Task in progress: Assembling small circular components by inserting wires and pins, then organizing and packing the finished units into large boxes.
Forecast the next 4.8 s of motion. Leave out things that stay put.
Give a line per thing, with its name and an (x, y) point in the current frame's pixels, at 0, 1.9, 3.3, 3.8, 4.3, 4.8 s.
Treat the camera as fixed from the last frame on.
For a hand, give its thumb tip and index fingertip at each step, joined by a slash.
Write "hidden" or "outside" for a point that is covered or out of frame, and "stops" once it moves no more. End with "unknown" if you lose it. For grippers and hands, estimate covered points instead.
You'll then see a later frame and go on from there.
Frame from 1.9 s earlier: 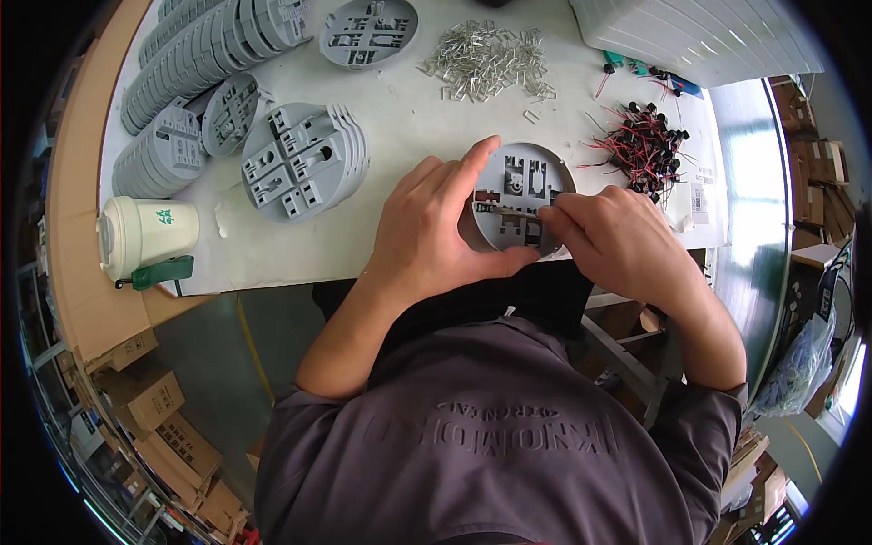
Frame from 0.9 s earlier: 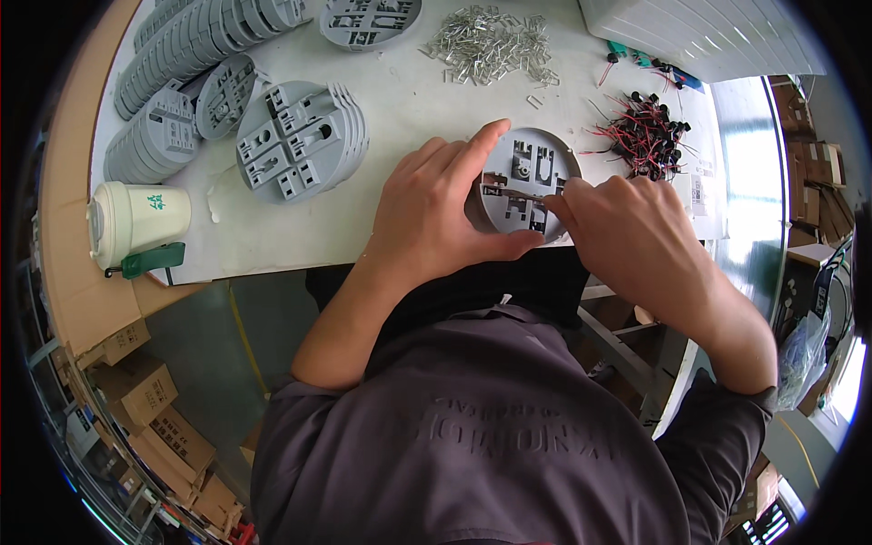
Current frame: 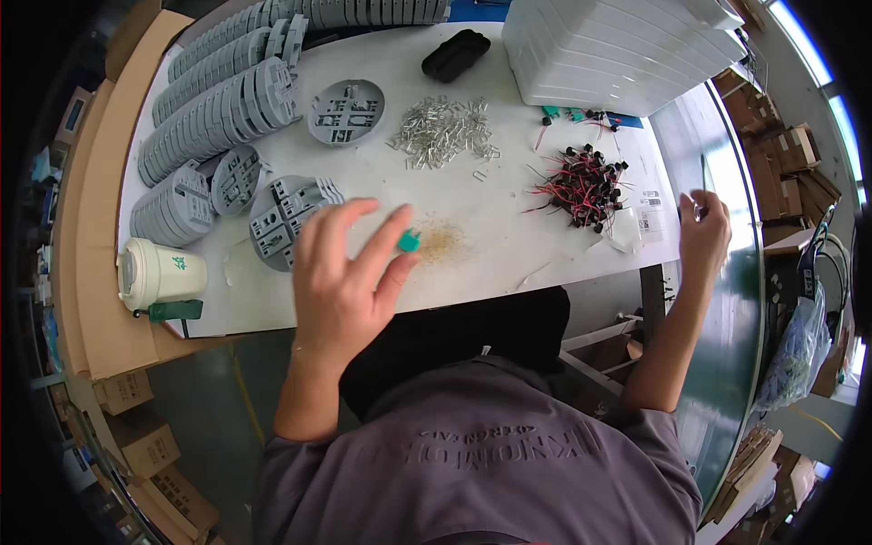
gray round plastic housing: (283, 221) (484, 247) (492, 250) (485, 253) (485, 261) (477, 248)
thin metal hand tool: (696, 210) (547, 203) (529, 212) (534, 100) (535, 262) (521, 262)
small green plastic block: (409, 241) hidden (482, 212) stops
black component with red wires: (546, 123) (546, 123) (546, 123) (545, 119) (513, 209) (509, 254)
left hand: (400, 253)/(401, 211) (502, 286)/(500, 200) (477, 222)/(486, 205) (483, 228)/(484, 208) (496, 235)/(491, 214) (473, 268)/(465, 262)
right hand: (675, 203)/(682, 201) (528, 213)/(529, 208) (515, 227)/(515, 218) (557, 115)/(553, 106) (524, 220)/(518, 204) (521, 270)/(511, 254)

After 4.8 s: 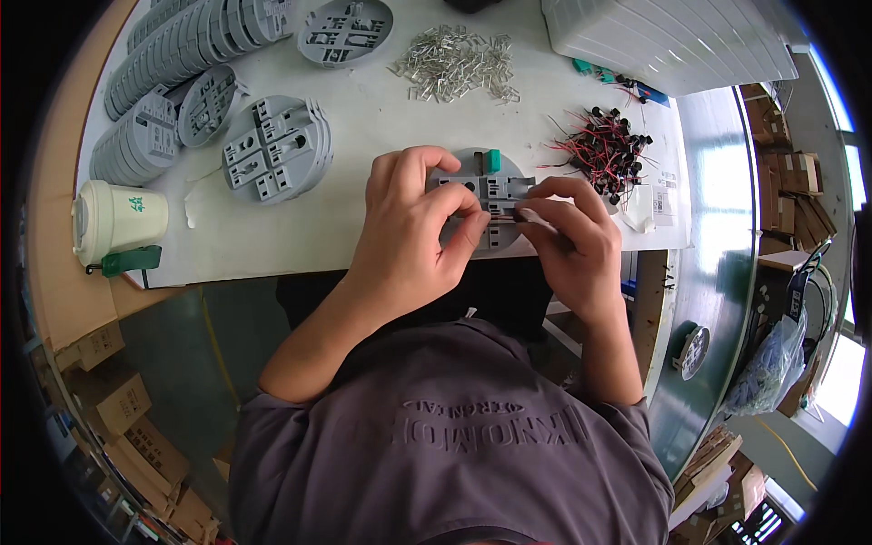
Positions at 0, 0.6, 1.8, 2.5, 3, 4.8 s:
gray round plastic housing: (482, 202) (492, 201) (458, 168) (476, 189) (462, 191) (484, 184)
thin metal hand tool: (529, 225) (498, 250) (438, 221) (532, 190) (597, 171) (479, 193)
small green plastic block: (492, 161) (505, 158) (468, 138) (480, 148) hidden hidden
left hand: (474, 224)/(467, 216) (484, 243)/(476, 183) (426, 200)/(428, 188) (449, 230)/(464, 127) (465, 232)/(475, 130) (495, 235)/(464, 132)
right hand: (526, 233)/(519, 215) (552, 221)/(537, 207) (485, 207)/(492, 203) (514, 237)/(508, 202) (575, 186)/(551, 165) (520, 206)/(536, 216)

